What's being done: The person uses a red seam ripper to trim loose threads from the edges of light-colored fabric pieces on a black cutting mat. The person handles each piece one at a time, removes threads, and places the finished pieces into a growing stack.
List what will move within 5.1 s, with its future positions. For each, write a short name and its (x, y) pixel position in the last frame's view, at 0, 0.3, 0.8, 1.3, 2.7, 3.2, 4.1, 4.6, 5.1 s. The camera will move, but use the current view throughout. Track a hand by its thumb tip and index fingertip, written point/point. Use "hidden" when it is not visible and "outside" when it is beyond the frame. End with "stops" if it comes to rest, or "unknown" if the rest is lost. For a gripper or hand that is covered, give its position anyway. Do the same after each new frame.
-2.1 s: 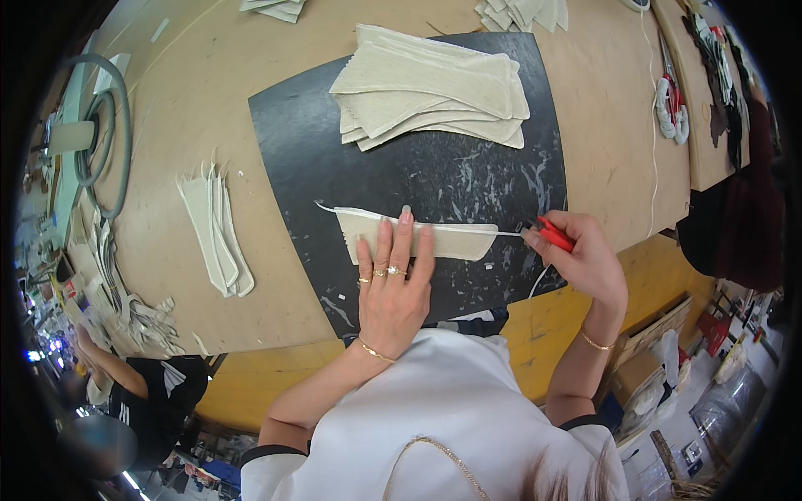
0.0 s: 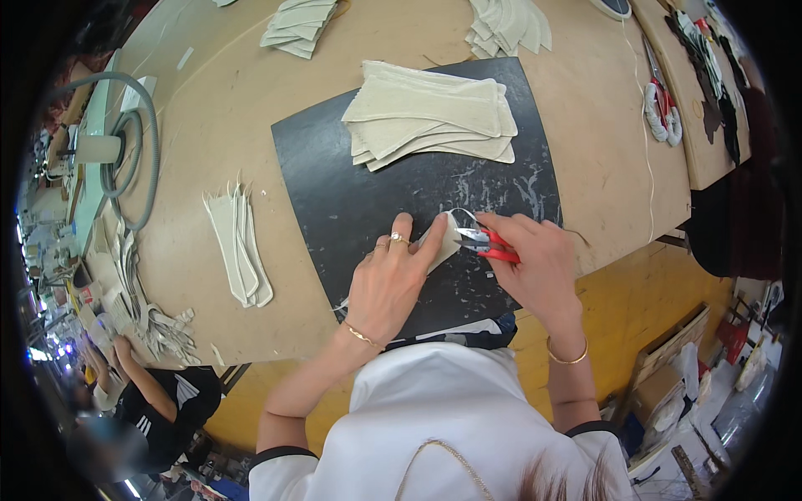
red thread snips: (489, 244) (475, 277) (459, 279) (453, 279) (450, 218) (423, 212) (436, 282) (441, 288) (447, 268)
thin white tape: (464, 213) (458, 228) (458, 223) (458, 225) (420, 209) (400, 229) (412, 233) stops
left hand: (403, 266)/(437, 217) (406, 258)/(443, 214) (417, 253)/(439, 210) (415, 248)/(451, 212) (402, 264)/(398, 230) (396, 260)/(386, 238) stops
right hand: (484, 246)/(480, 219) (478, 277)/(467, 239) (481, 274)/(465, 239) (478, 279)/(462, 237) (434, 225)/(450, 206) (409, 229)/(428, 221) (442, 260)/(413, 237) (446, 263)/(413, 242) (445, 254)/(415, 229)

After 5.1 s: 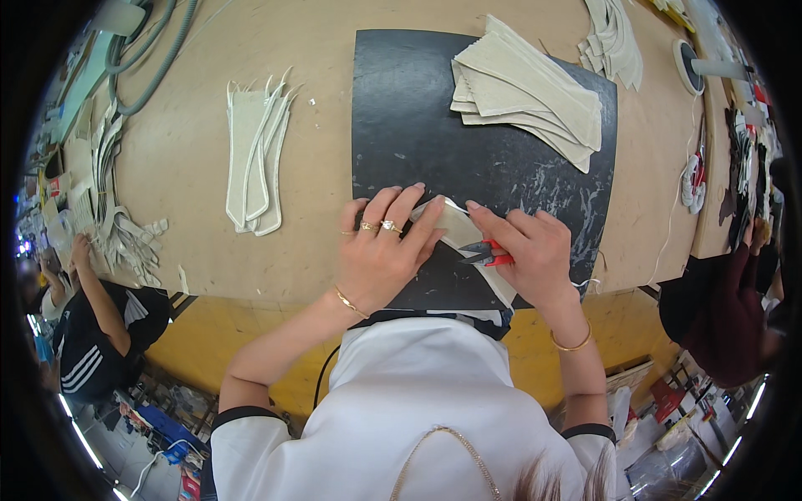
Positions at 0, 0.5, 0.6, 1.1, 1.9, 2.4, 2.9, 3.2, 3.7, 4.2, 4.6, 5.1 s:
red thread snips: (489, 254) (477, 265) (469, 269) (460, 267) (639, 272) (453, 229) (463, 208) (486, 218) (579, 270) (576, 263) (575, 252) (573, 235)
beige tapered fabric piece: (471, 245) (469, 244) (466, 244) (461, 239) (463, 237) (453, 230) (453, 232) (457, 232) (459, 238) (453, 235) stops
thin white tape: (459, 208) (454, 208) (453, 207) (453, 206) (532, 229) (445, 209) (445, 209) (451, 213) (501, 244) (498, 239) (504, 237) (509, 228)
left hand: (428, 227)/(437, 201) (426, 229)/(436, 204) (424, 228)/(436, 205) (425, 227)/(438, 205) (419, 255)/(426, 209) (420, 264)/(430, 225) (422, 265)/(435, 223) (420, 263)/(432, 220) (417, 258)/(424, 206) (410, 262)/(436, 210) (409, 264)/(455, 223) (431, 262)/(453, 220)
right hand: (486, 240)/(471, 205) (481, 241)/(467, 211) (482, 242)/(464, 213) (480, 246)/(461, 214) (606, 253)/(627, 239) (465, 241)/(466, 219) (438, 213)/(474, 230) (464, 223)/(492, 237) (549, 265)/(556, 277) (544, 255)/(557, 269) (548, 250)/(560, 261) (552, 234)/(574, 244)

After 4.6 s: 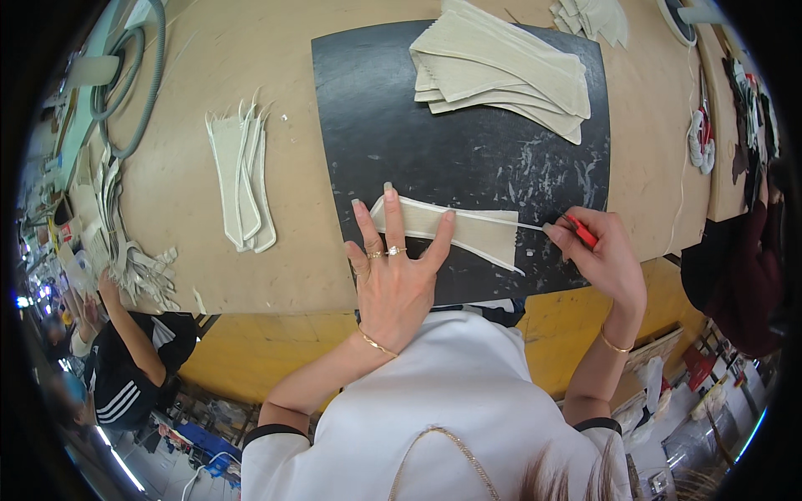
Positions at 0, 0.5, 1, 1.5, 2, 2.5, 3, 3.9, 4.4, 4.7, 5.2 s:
red thread snips: (580, 230) (575, 213) (572, 216) (574, 223) (552, 282) (571, 219) (565, 212) (569, 206) (674, 118) (554, 225) (554, 216)
thin white tape: (504, 222) (509, 212) (509, 216) (511, 220) (501, 248) (517, 216) (522, 212) (530, 206) (569, 177) stops
left hand: (410, 261)/(448, 215) (429, 256)/(446, 212) (430, 256)/(444, 208) (428, 258)/(441, 210) (445, 272)/(471, 227) (450, 264)/(467, 214) (448, 259)/(471, 213) (468, 252)/(499, 203) (498, 243)/(499, 195) stops
right hand: (551, 231)/(565, 241) (552, 213)/(578, 222) (550, 218)/(579, 227) (555, 228)/(577, 233) (545, 295)/(548, 274) (552, 220)/(576, 228) (550, 214)/(570, 220) (552, 211)/(574, 213) (659, 121)/(677, 117) (548, 223)/(571, 196) (540, 214)/(557, 194)

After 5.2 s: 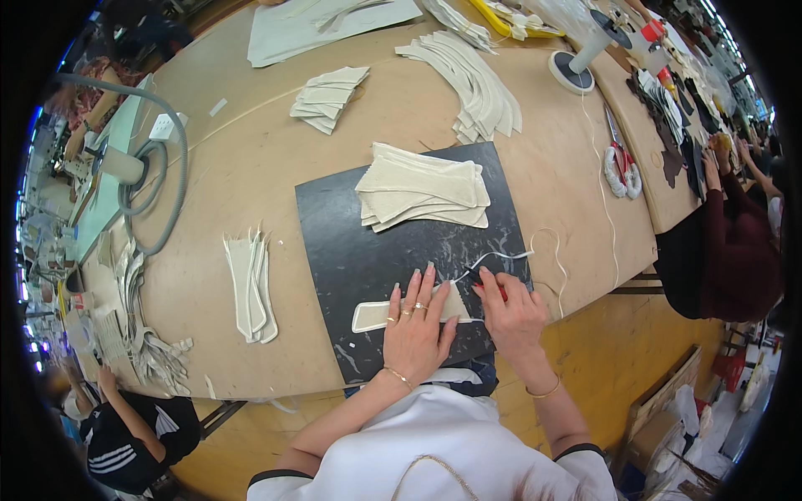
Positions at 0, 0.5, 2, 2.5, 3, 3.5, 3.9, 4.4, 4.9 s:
red thread snips: (490, 288) (516, 264) (484, 191) (487, 204) (508, 307) (482, 319) (540, 355) (582, 368) (588, 341)
beige tapered fabric piece: (411, 312) (356, 326) (245, 294) stops
beige tapered fabric piece: (420, 177) (420, 177) (434, 177) (270, 223) (394, 289) stops
thin white tape: (496, 254) (482, 248) hidden hidden (463, 337) (422, 336) (422, 340) (421, 353) (527, 377)
left hand: (452, 320)/(444, 284) (386, 319)/(333, 298) (430, 175)/(426, 174) (280, 237)/(277, 230) (462, 350)/(474, 338) (426, 346)/(436, 334) (293, 300)/(304, 294) (234, 292)/(240, 285) (135, 322)/(136, 327)
right hand: (480, 290)/(486, 270) (504, 266)/(517, 236) (483, 196)/(477, 176) (477, 211)/(469, 180) (476, 348)/(474, 259) (448, 347)/(447, 277) (520, 356)/(515, 332) (574, 363)/(569, 368) (583, 346)/(594, 335)

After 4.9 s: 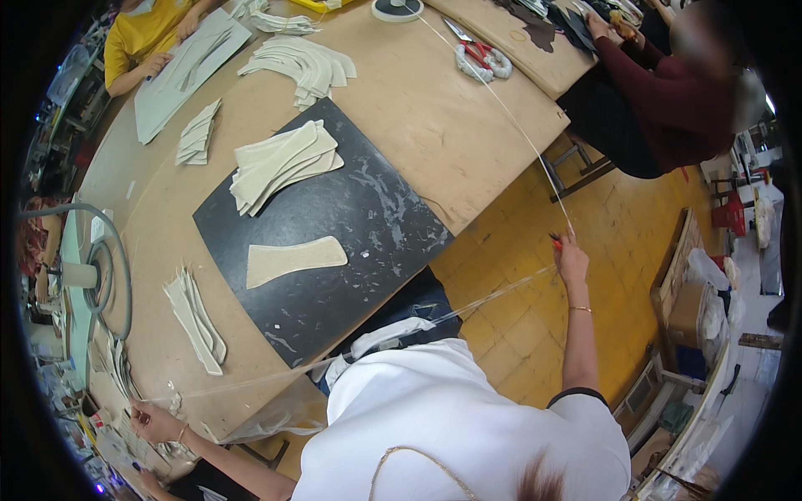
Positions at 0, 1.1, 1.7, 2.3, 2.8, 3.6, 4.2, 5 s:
red thread snips: (556, 243) (366, 300) (493, 229) (338, 260) (314, 268) (312, 264) (310, 267) (346, 260)
beige tapered fabric piece: (294, 259) (294, 259) (290, 261) (290, 285) (290, 285) (290, 285) (290, 285) (310, 280)
thin white tape: (489, 298) (306, 324) (423, 281) (315, 300) (293, 304) (287, 281) (288, 284) (308, 283)
left hand: (131, 398)/(135, 405) (326, 330)/(315, 321) (327, 287)/(304, 258) (321, 316)/(325, 289) (284, 313)/(279, 306) (279, 294)/(268, 291) (281, 310)/(270, 292) (305, 315)/(297, 297)
right hand: (554, 250)/(559, 234) (337, 342)/(315, 323) (473, 255)/(475, 256) (327, 291)/(331, 295) (300, 299)/(310, 303) (306, 278)/(315, 270) (305, 280)/(311, 271) (340, 274)/(338, 264)

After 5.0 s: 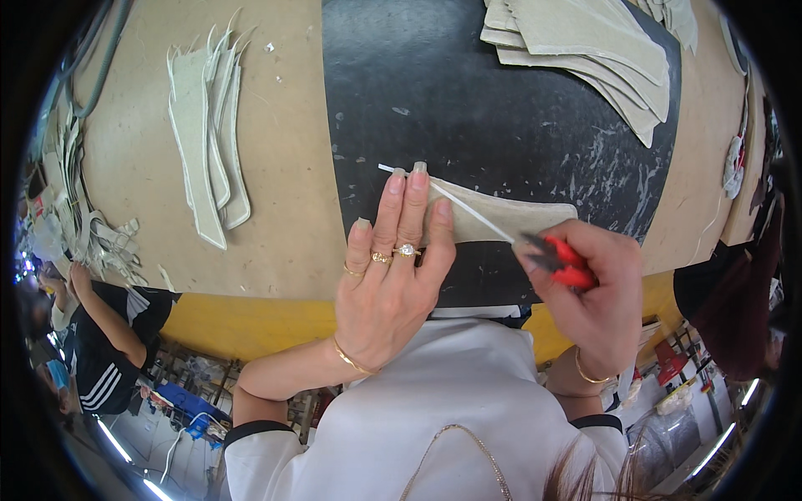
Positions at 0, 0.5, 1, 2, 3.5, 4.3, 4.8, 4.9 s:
red thread snips: (561, 261) (616, 255) (619, 252) (610, 242) (543, 237) (544, 226) (562, 224) (566, 230)
thin white tape: (469, 209) (498, 209) (500, 209) (510, 208) (484, 199) (486, 196) (495, 202) (497, 203)
left hand: (421, 237)/(430, 206) (407, 244)/(420, 182) (405, 243)/(451, 194) (447, 251)/(462, 200) (442, 255)/(496, 216) (455, 253)/(500, 215) (463, 251)/(501, 218) (462, 252)/(501, 220)
right hand: (536, 262)/(543, 247) (582, 248)/(597, 263) (586, 244)/(603, 261) (584, 247)/(588, 237) (537, 241)/(547, 217) (543, 240)/(552, 213) (545, 230)/(556, 206) (541, 239)/(555, 223)

